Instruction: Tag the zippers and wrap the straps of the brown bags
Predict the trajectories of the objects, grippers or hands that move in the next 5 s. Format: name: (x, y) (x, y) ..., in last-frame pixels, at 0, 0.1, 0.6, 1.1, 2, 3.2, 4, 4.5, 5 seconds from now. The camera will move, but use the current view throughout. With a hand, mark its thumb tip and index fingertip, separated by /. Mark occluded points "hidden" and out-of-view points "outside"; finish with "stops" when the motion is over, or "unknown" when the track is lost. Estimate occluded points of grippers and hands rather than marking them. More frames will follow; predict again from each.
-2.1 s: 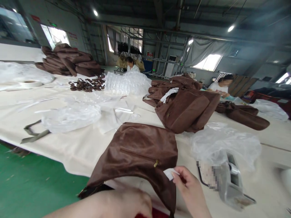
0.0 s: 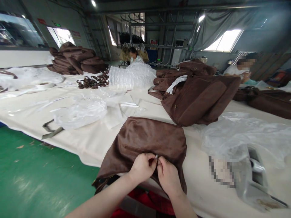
brown leather bag: (148, 147) (149, 148) (147, 149) (146, 148) (147, 147) (146, 145) (145, 147) (146, 149) (142, 151)
piece of clear tape: hidden hidden hidden hidden hidden hidden (271, 204) (269, 204) (244, 191)
left hand: (155, 160)/(157, 165) (155, 160)/(157, 165) (156, 159)/(155, 163) (154, 162)/(159, 157) (153, 161)/(158, 159) (154, 160)/(155, 159) (154, 160)/(155, 160) (154, 161)/(156, 162) (153, 161)/(156, 162)
right hand: (162, 164)/(158, 166) (161, 165)/(157, 167) (158, 161)/(155, 166) (160, 159)/(157, 163) (157, 158)/(156, 166) (280, 190)/(273, 185) (282, 213)/(277, 212) (274, 208)/(269, 209) (240, 199)/(240, 198)

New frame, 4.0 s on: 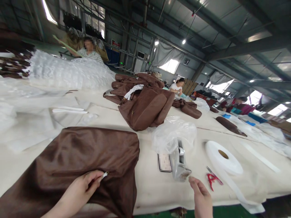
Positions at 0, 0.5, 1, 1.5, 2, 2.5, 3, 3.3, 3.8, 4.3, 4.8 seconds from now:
brown leather bag: (89, 165) (89, 168) (88, 171) (90, 166) (92, 165) (90, 168) (93, 167) (94, 167) (94, 166) (90, 166) (86, 168)
small white zipper wrap: (104, 176) (104, 176) (105, 176) (102, 178) (103, 177) (105, 183) (104, 184) (105, 183) (106, 181) (102, 189) (101, 186)
piece of clear tape: (188, 176) (188, 176) (176, 174) (98, 181) hidden hidden hidden hidden hidden hidden hidden
left hand: (102, 178)/(104, 177) (102, 179)/(105, 179) (100, 179)/(105, 179) (97, 185)/(101, 176) (99, 180)/(104, 180) (99, 189)/(104, 190) (100, 192)/(103, 185) (102, 191)/(101, 195) (97, 196)/(107, 183) (87, 182)/(93, 177) (94, 190)/(104, 186)
right hand: (191, 179)/(191, 179) (189, 178)/(188, 180) (173, 182)/(174, 181) (104, 177)/(108, 185) (102, 183)/(103, 186) (103, 183)/(102, 192) (107, 185)/(108, 192) (107, 185)/(105, 188) (107, 185)/(106, 191) (106, 182)/(104, 194) (107, 179)/(101, 193)

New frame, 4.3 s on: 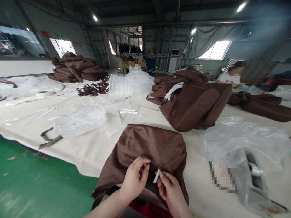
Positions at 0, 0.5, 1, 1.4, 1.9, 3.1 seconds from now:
small white zipper wrap: (157, 176) (156, 174) (157, 170) (154, 170) hidden hidden
left hand: (147, 167)/(150, 164) (152, 175)/(158, 174) (146, 169)/(153, 167) (155, 164)/(157, 164) (160, 164)/(159, 164) (159, 160)/(161, 158)
right hand: (160, 172)/(158, 181) (160, 169)/(156, 180) (158, 174)/(155, 175) (156, 175)/(154, 176) (165, 171)/(161, 173) (165, 171)/(163, 173)

